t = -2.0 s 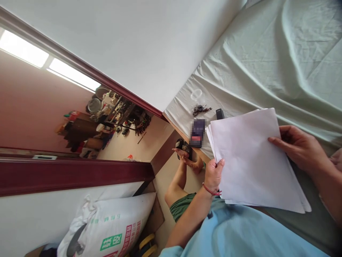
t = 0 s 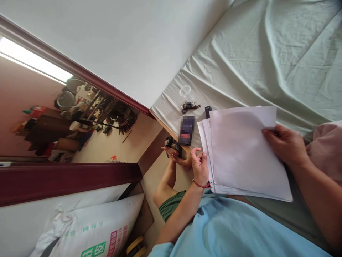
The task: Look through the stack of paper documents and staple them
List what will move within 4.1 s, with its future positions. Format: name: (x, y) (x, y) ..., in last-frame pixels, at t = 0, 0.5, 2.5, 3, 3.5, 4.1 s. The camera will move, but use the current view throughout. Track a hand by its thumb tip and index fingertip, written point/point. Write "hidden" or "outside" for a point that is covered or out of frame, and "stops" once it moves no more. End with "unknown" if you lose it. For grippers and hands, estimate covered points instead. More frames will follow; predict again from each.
stack of white paper documents: (244, 152) (241, 154) (242, 152) (243, 152) (244, 151) (254, 143)
left hand: (205, 152)/(202, 150) (204, 152)/(206, 149) (206, 151)/(206, 148) (207, 153)/(212, 156) (207, 152)/(210, 158) (206, 152)/(207, 160)

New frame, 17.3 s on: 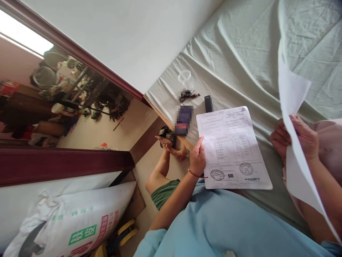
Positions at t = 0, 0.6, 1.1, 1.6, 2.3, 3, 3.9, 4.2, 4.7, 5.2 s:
stack of white paper documents: (233, 149) (233, 149) (243, 146) (235, 147) (237, 150) (235, 148) (234, 152) (234, 155) (234, 155) (229, 153)
left hand: (202, 143)/(204, 136) (202, 143)/(203, 136) (202, 144)/(201, 135) (203, 143)/(207, 141) (201, 143)/(207, 143) (204, 144)/(206, 146) (206, 146)/(210, 148) (206, 147)/(211, 149) (206, 147)/(210, 150) (200, 129)/(204, 132)

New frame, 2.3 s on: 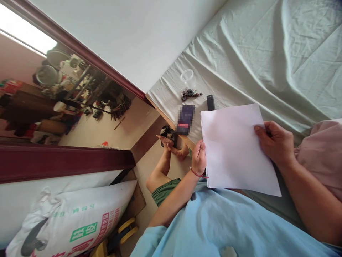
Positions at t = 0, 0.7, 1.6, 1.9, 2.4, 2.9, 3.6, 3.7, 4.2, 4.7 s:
stack of white paper documents: (238, 149) (237, 147) (236, 151) (236, 154) (236, 154) (231, 152) stops
left hand: (203, 142)/(209, 142) (205, 143)/(208, 145) (208, 145)/(212, 148) (208, 146)/(213, 148) (208, 146)/(212, 149) (202, 128)/(206, 131) (202, 128)/(207, 128) (201, 128)/(207, 127) (201, 127)/(207, 125) (201, 125)/(206, 124)
right hand: (255, 128)/(256, 130) (256, 127)/(257, 125) (260, 130)/(262, 129) (233, 111)/(225, 108) (214, 111)/(213, 114) (204, 114)/(202, 116) (203, 113)/(198, 114) stops

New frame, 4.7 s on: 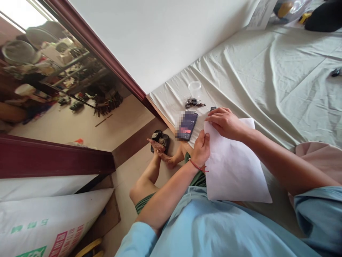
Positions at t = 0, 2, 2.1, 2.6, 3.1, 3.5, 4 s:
stack of white paper documents: (235, 161) (245, 160) (245, 161) (250, 174) (234, 161) (235, 158) (229, 153)
left hand: (209, 133)/(212, 133) (220, 144)/(219, 149) (219, 145)/(220, 150) (220, 152)/(221, 159) (206, 148)/(207, 152) (206, 151)/(209, 153) (207, 161)/(207, 163)
right hand: (210, 122)/(204, 122) (222, 120)/(212, 119) (223, 124)/(212, 123) (224, 121)/(218, 116) unknown

